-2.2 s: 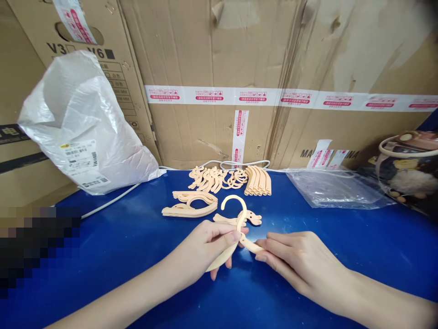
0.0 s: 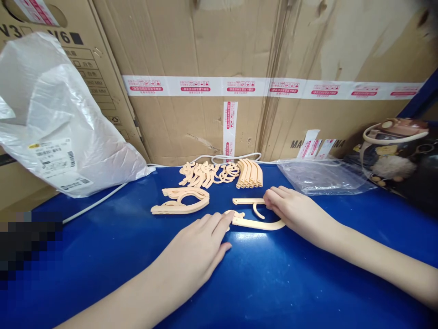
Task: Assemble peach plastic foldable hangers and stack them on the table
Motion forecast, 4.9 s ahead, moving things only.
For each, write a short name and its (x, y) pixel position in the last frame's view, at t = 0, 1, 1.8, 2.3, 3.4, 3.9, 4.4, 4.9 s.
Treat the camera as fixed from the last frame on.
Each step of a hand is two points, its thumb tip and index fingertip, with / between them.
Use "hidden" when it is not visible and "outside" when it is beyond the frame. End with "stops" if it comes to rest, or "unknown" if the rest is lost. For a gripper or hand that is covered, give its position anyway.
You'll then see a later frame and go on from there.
peach foldable hanger with hook: (268, 222) (279, 214) (282, 214) (280, 215) (276, 222) (276, 221) (274, 221) (263, 227)
peach plastic hanger arm: (253, 201) (258, 198) (264, 196) (262, 199) (259, 207) (260, 206) (258, 203) (248, 207)
small curved peach hanger clip: (229, 217) (215, 229) (233, 234) (231, 240) (229, 249) (227, 253) (206, 238) (203, 242)
left hand: (228, 240)/(236, 216) (224, 224)/(220, 213) (231, 236)/(232, 247) (236, 243)/(229, 240) (235, 247)/(222, 254) (233, 248)/(221, 256) (236, 256)/(231, 262) (229, 251)/(223, 258)
right hand: (272, 202)/(272, 209) (258, 242)/(251, 238) (258, 243)/(248, 233) (255, 245)/(242, 237) (254, 253)/(240, 246) (254, 254)/(242, 248) (255, 261)/(239, 242) (268, 210)/(260, 212)

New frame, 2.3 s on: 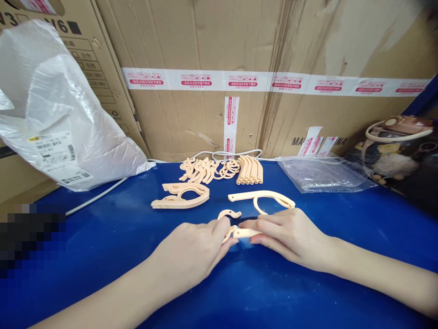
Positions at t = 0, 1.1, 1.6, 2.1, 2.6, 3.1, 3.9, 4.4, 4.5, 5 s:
peach foldable hanger with hook: (279, 210) (275, 217) (276, 216) (273, 215) (262, 222) (267, 235) (264, 236) (264, 238) (264, 238) (251, 230)
peach plastic hanger arm: (261, 194) (259, 202) (260, 202) (258, 198) (247, 202) (243, 198) (252, 188) (249, 190) (247, 191) (240, 209)
small curved peach hanger clip: (230, 232) (228, 241) (227, 245) (207, 229) (204, 234) (200, 238) (235, 263) (236, 259) (234, 259) (234, 232)
left hand: (235, 236)/(228, 234) (235, 240)/(221, 247) (233, 242)/(220, 249) (236, 249)/(230, 255) (228, 244)/(222, 251) (233, 256)/(226, 262) (236, 246)/(231, 237) (240, 296)/(233, 261) (233, 285)/(232, 261) (227, 238)/(234, 228)
right hand: (254, 239)/(241, 231) (253, 246)/(239, 239) (253, 247)/(241, 242) (254, 254)/(238, 236) (268, 205)/(259, 207) (263, 210)/(257, 213) (261, 210)/(264, 212) (259, 211)/(260, 211) (259, 211)/(259, 213) (261, 222)/(258, 225)

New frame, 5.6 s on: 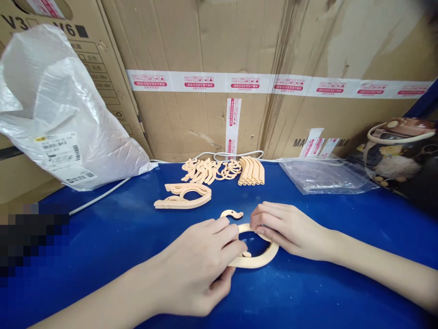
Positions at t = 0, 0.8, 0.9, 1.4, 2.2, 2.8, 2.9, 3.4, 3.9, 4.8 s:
peach foldable hanger with hook: (252, 249) (244, 265) (240, 260) (223, 237) (226, 230) (226, 224) (226, 224) (227, 227) (228, 226) (228, 231)
peach plastic hanger arm: (245, 228) (257, 256) (251, 252) (234, 241) (239, 241) (240, 230) (241, 229) (242, 231) (242, 232) (242, 237)
small curved peach hanger clip: (245, 254) (236, 234) (234, 229) (235, 217) hidden hidden hidden hidden hidden hidden
small curved peach hanger clip: (229, 214) (260, 203) (266, 199) (276, 199) (264, 207) (260, 215) (264, 217) (265, 222) (262, 222) hidden
left hand: (231, 266)/(247, 258) (222, 250)/(237, 259) (228, 250)/(231, 257) (220, 227)/(232, 229) (241, 247)/(247, 228) (241, 238)/(238, 240) (240, 237)/(237, 241) (240, 239)/(241, 244) (239, 242)/(242, 241) (238, 245)/(250, 236)
right hand: (260, 229)/(252, 232) (271, 198)/(278, 200) (277, 188)/(288, 186) (272, 189)/(263, 190) (263, 210)/(259, 214) (259, 215)/(265, 229) (260, 218)/(265, 233) (257, 227)/(264, 238) (259, 229)/(265, 235) (260, 233)/(258, 225)

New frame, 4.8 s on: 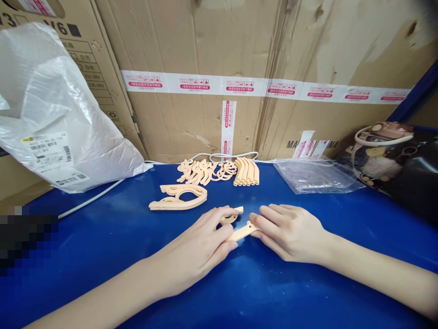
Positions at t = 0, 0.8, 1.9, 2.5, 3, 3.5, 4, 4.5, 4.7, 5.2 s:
peach foldable hanger with hook: (223, 230) (221, 226) (222, 228) (223, 229) (224, 230) (223, 231) (223, 231) (222, 232) (222, 232) (216, 238)
peach plastic hanger arm: (237, 236) (235, 231) (235, 235) (236, 236) (235, 237) (235, 238) (235, 238) (234, 240) (232, 241) (229, 254)
small curved peach hanger clip: hidden (259, 219) (259, 226) (259, 229) (262, 231) (262, 231) (261, 231) (262, 234) (263, 235) (267, 236)
left hand: (233, 243)/(245, 235) (233, 241)/(239, 240) (233, 243)/(233, 245) (232, 245)/(232, 249) (232, 247)/(233, 252) (232, 245)/(234, 252) (232, 246)/(232, 253) (233, 247)/(239, 250) (234, 249)/(229, 259) (223, 236)/(235, 229)
right hand: (255, 232)/(253, 225) (249, 231)/(253, 233) (252, 230)/(261, 234) (253, 232)/(262, 234) (253, 234)/(263, 237) (253, 235)/(257, 237) (254, 236)/(255, 235) (251, 237)/(261, 243) (251, 238)/(264, 246) (262, 256)/(259, 252)

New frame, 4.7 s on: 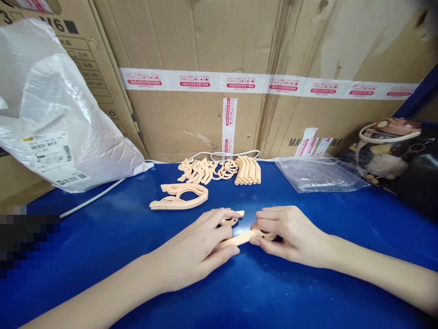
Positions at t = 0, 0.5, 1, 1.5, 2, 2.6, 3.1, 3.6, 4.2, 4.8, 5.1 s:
peach foldable hanger with hook: (223, 232) (218, 239) (218, 245) (217, 259) (235, 238) (241, 240) (249, 240) (241, 232) (236, 221) (237, 222) (228, 207)
peach plastic hanger arm: (234, 241) (231, 255) (238, 264) (227, 299) (252, 247) (260, 240) (266, 235) (247, 212) (243, 200) (243, 201) (232, 186)
small curved peach hanger clip: (266, 235) (269, 236) (259, 230) (251, 284) (248, 232) (252, 216) (252, 226) (243, 217) hidden hidden hidden
left hand: (236, 249)/(231, 259) (225, 236)/(237, 229) (223, 235)/(232, 225) (226, 230)/(230, 224) (218, 224)/(235, 222) (213, 224)/(239, 217) (231, 242)/(241, 216) (236, 254)/(238, 208) (235, 251)/(236, 198) (230, 240)/(234, 199) (218, 227)/(224, 184)
right hand: (254, 238)/(266, 246) (265, 256)/(261, 252) (272, 250)/(256, 254) outside/(251, 323) (275, 232)/(250, 231) (273, 213)/(256, 222) (266, 221)/(251, 224) (255, 209)/(255, 213) (255, 215)/(263, 226) (257, 208)/(261, 225) (267, 195)/(259, 215)

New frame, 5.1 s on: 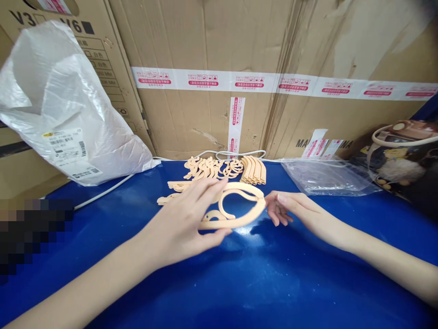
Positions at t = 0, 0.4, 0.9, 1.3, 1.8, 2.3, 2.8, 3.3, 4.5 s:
peach foldable hanger with hook: (233, 207) (184, 176) (188, 187) (189, 189) stops
peach plastic hanger arm: (238, 186) (185, 163) hidden hidden hidden hidden hidden hidden hidden
left hand: (224, 225)/(230, 184) (181, 189)/(182, 164) (187, 199)/(190, 173) (190, 201)/(191, 175) (190, 201)/(193, 175) (192, 204)/(194, 176) (168, 204)/(177, 170) (171, 205)/(180, 173) (177, 188)/(180, 182)
right hand: (273, 197)/(264, 215) (268, 211)/(260, 223) (258, 235)/(245, 219) (259, 241)/(242, 213) stops

